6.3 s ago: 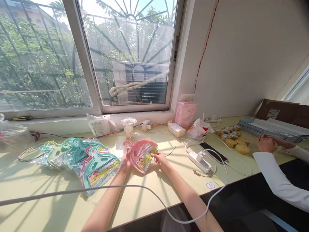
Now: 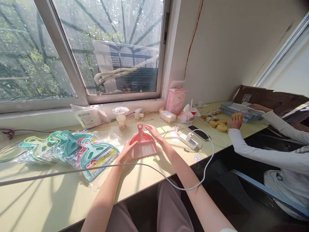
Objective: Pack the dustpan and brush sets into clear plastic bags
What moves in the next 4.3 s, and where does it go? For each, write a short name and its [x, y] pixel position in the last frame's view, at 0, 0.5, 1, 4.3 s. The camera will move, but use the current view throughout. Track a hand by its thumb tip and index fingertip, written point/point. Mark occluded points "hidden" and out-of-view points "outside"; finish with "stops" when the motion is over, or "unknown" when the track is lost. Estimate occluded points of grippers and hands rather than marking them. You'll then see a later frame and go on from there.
colorful paper label card: [173, 134] [162, 156] [141, 146] [149, 146]
right hand: [145, 129]/[144, 127] [170, 178]/[165, 168] [143, 143]/[143, 141] [147, 144]/[148, 140]

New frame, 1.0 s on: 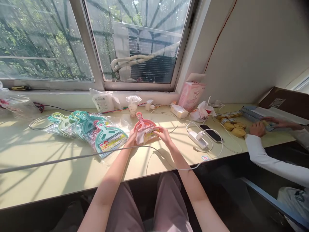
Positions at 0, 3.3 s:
colorful paper label card: [151, 135] [158, 136]

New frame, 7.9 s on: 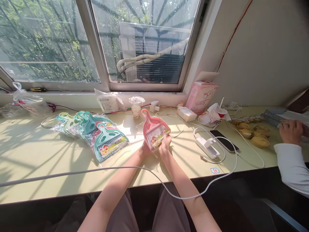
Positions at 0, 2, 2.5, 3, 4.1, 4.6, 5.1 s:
pink dustpan: [154, 130] [150, 127] [155, 128] [151, 127] [123, 150] [111, 142] [108, 132]
pink brush with white bristles: [155, 131] [151, 128] [155, 129] [151, 129] [124, 152] [111, 143] [109, 133]
colorful paper label card: [159, 139] [154, 134] [155, 134] [152, 134] [128, 160] [114, 150] [111, 140]
clear plastic bag: [155, 132] [151, 128] [155, 129] [151, 129] [124, 154] [112, 144] [109, 134]
right hand: [164, 129]/[163, 128] [161, 128]/[164, 130] [167, 128]/[166, 128] [160, 130]/[163, 127] [131, 151]/[131, 145] [123, 142]/[123, 135] [118, 136]/[120, 130]

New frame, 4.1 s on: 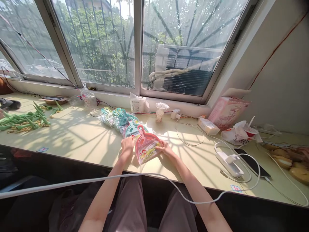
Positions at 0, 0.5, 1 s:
pink dustpan: [146, 144] [137, 135] [136, 127]
pink brush with white bristles: [147, 146] [137, 137] [136, 128]
colorful paper label card: [149, 153] [138, 143] [137, 134]
clear plastic bag: [147, 148] [137, 137] [136, 129]
left hand: [134, 140]/[135, 144] [127, 136]/[126, 136] [133, 133]/[127, 126]
right hand: [154, 147]/[153, 141] [146, 138]/[146, 132] [142, 133]/[145, 128]

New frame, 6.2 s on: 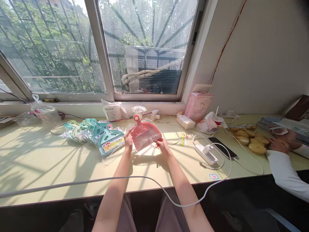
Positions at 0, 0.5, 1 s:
pink brush with white bristles: [145, 135] [147, 142] [151, 135]
clear plastic bag: [135, 130] [116, 113] [65, 150]
left hand: [132, 126]/[134, 127] [102, 121]/[102, 120] [143, 128]/[143, 125]

